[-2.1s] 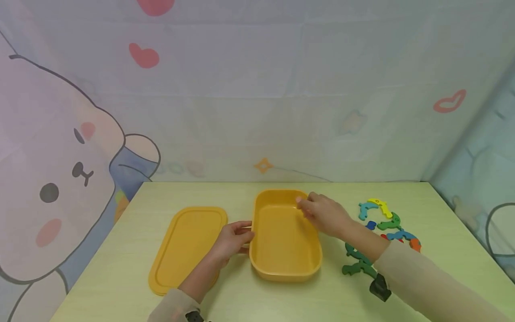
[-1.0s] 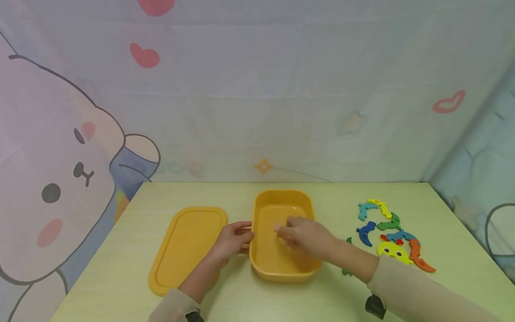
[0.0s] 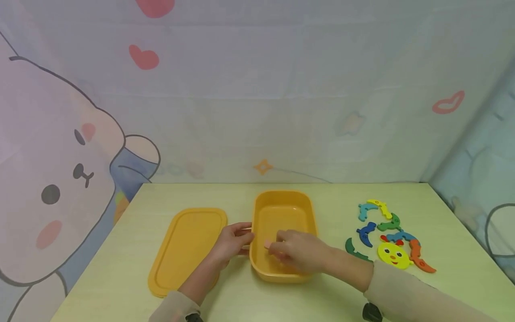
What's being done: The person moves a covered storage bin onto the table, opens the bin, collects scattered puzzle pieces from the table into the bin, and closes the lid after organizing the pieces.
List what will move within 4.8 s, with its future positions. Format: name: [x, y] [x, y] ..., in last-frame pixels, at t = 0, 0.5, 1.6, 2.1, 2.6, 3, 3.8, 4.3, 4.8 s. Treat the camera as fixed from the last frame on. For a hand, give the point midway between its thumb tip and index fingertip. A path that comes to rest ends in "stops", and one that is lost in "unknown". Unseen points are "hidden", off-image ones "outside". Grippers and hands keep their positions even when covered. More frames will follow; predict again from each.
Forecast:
pink curved puzzle piece: [270, 248] [272, 259] stops
right hand: [272, 250] [269, 249] [284, 233] [299, 228] [308, 227] [319, 233] [333, 258] [340, 266] [344, 266]

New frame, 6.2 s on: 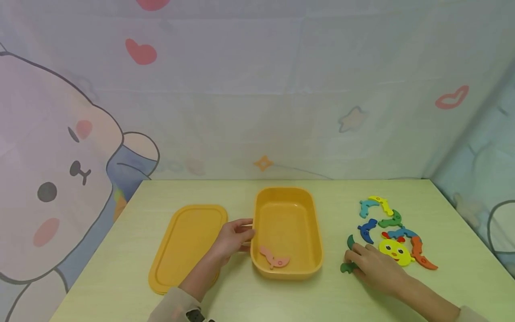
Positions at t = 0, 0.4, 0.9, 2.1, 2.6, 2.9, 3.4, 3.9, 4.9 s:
green curved puzzle piece: [350, 267] [347, 260] [346, 248] [337, 221] [322, 213] [310, 216] [300, 225] [292, 233] [286, 239]
right hand: [342, 261] [341, 254] [341, 243] [334, 219] [318, 212] [307, 214] [299, 221] [290, 228] [285, 233]

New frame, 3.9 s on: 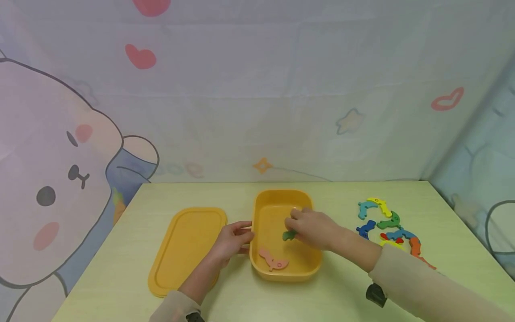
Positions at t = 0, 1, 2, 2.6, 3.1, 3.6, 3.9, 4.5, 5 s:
green curved puzzle piece: [291, 235] [285, 241] [292, 249] stops
right hand: [289, 230] [284, 235] [283, 230] [300, 221] [313, 218] [326, 220] [331, 226] [339, 242] [339, 245]

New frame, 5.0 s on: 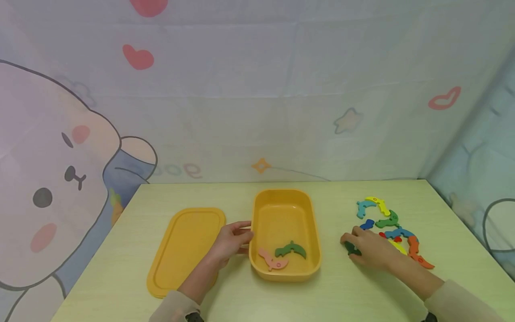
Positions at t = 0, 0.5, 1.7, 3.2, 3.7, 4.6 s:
dark green curved puzzle piece: [352, 249] [350, 249] [345, 244] [332, 221] [322, 217] [303, 218]
right hand: [338, 245] [338, 245] [336, 240] [323, 219] [314, 216] [296, 216]

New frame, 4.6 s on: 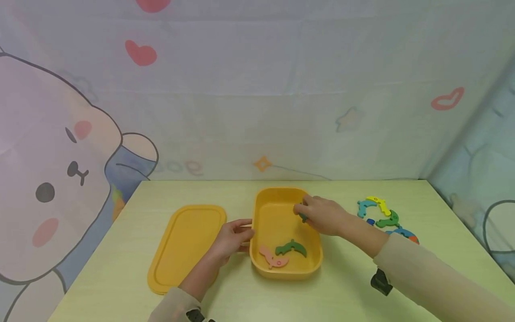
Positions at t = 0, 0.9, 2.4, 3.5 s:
dark green curved puzzle piece: [304, 216] [285, 216] [272, 227] [269, 234]
right hand: [297, 215] [278, 215] [267, 225] [263, 224]

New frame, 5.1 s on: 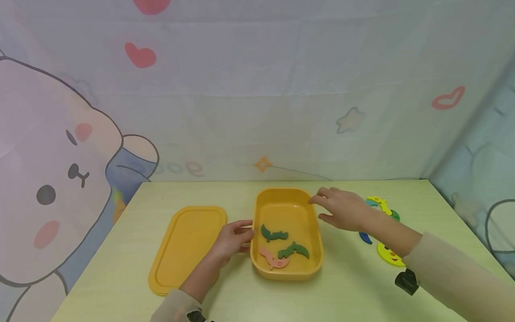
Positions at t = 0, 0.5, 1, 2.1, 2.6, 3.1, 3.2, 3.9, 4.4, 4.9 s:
dark blue curved puzzle piece: [365, 238] [365, 238] [365, 238] [365, 230] [364, 229] [359, 230] [358, 230] [353, 228] [352, 224] [351, 224]
right hand: [309, 208] [324, 207] [335, 211] [352, 222] [353, 226] [349, 228] [348, 229] [345, 224] stops

